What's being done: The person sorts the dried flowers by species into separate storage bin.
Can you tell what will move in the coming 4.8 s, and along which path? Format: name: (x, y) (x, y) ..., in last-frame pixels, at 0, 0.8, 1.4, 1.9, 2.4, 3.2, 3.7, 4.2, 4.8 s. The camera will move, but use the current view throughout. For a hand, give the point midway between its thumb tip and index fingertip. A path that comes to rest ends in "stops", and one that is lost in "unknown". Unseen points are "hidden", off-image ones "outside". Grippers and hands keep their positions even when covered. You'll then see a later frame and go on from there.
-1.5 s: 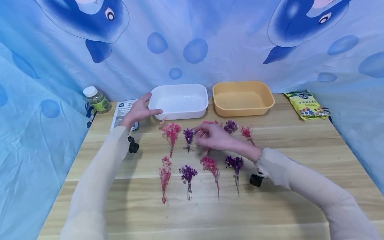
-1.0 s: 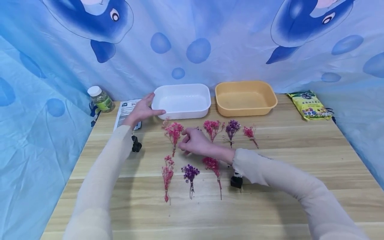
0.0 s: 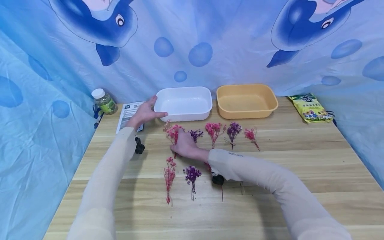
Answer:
pink dried flower sprig: (174, 134) (172, 135) (179, 134) (186, 124) (186, 110) (183, 97) (181, 100) (179, 104) (184, 105)
right hand: (170, 139) (172, 139) (177, 136) (184, 127) (185, 114) (184, 99) (182, 99) (181, 104) (182, 99)

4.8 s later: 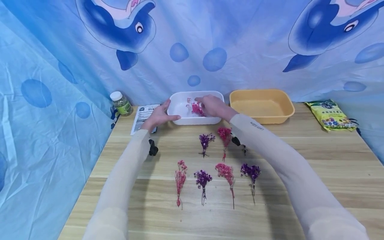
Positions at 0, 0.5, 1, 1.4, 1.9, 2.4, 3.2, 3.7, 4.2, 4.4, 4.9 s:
pink dried flower sprig: (225, 138) (225, 138) (225, 138) (223, 137) (222, 138) (224, 136) (229, 131) (229, 125) (229, 116) (226, 110) (215, 97)
right hand: (196, 103) (218, 121) (221, 142) (221, 142) (223, 141) (224, 138) (228, 132) (228, 125) (227, 122) (224, 117) (216, 99)

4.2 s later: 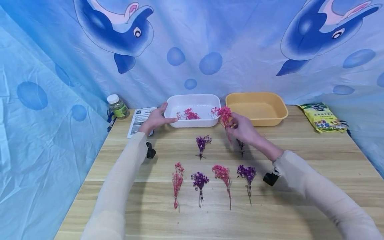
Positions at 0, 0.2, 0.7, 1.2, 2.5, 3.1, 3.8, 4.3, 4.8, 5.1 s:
pink dried flower sprig: (226, 117) (223, 111) (211, 100) (200, 95) (193, 111) (193, 115) stops
right hand: (223, 124) (221, 119) (213, 102) (202, 97) (198, 104) (216, 104) (263, 131) (264, 141) (260, 143) (261, 143)

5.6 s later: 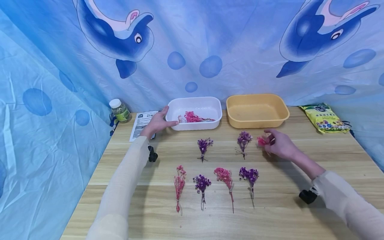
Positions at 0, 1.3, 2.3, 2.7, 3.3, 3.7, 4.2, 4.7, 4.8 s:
small pink dried flower sprig: (263, 142) (234, 114) (203, 106) (200, 107) (197, 116) (197, 116) hidden hidden hidden
right hand: (262, 140) (233, 111) (202, 102) (198, 104) (196, 109) (183, 156) (174, 180) (167, 185) (167, 186)

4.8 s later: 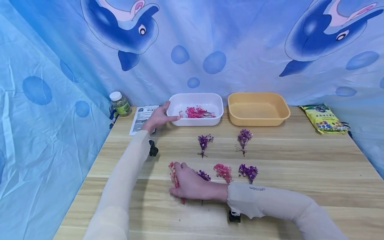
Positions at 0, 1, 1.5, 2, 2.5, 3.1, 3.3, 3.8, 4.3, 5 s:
slender pink dried flower sprig: (176, 179) (183, 170) (197, 148) (207, 117) (207, 104) (199, 106) (199, 108) (200, 111) (200, 111) hidden
right hand: (168, 181) (178, 172) (194, 148) (204, 117) (205, 104) (199, 104) (198, 104) (203, 102) (215, 112) (226, 158)

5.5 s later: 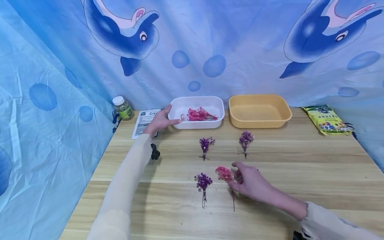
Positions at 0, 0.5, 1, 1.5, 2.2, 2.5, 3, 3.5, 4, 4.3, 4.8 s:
long-stemmed pink dried flower sprig: (226, 176) (225, 176) (223, 177) (230, 164) (232, 137) (229, 124) (223, 109) (211, 99) (200, 96) (197, 96) (197, 98)
right hand: (228, 176) (223, 179) (223, 183) (226, 168) (227, 141) (227, 132) (220, 114) (210, 103) (200, 99) (197, 98) (196, 99)

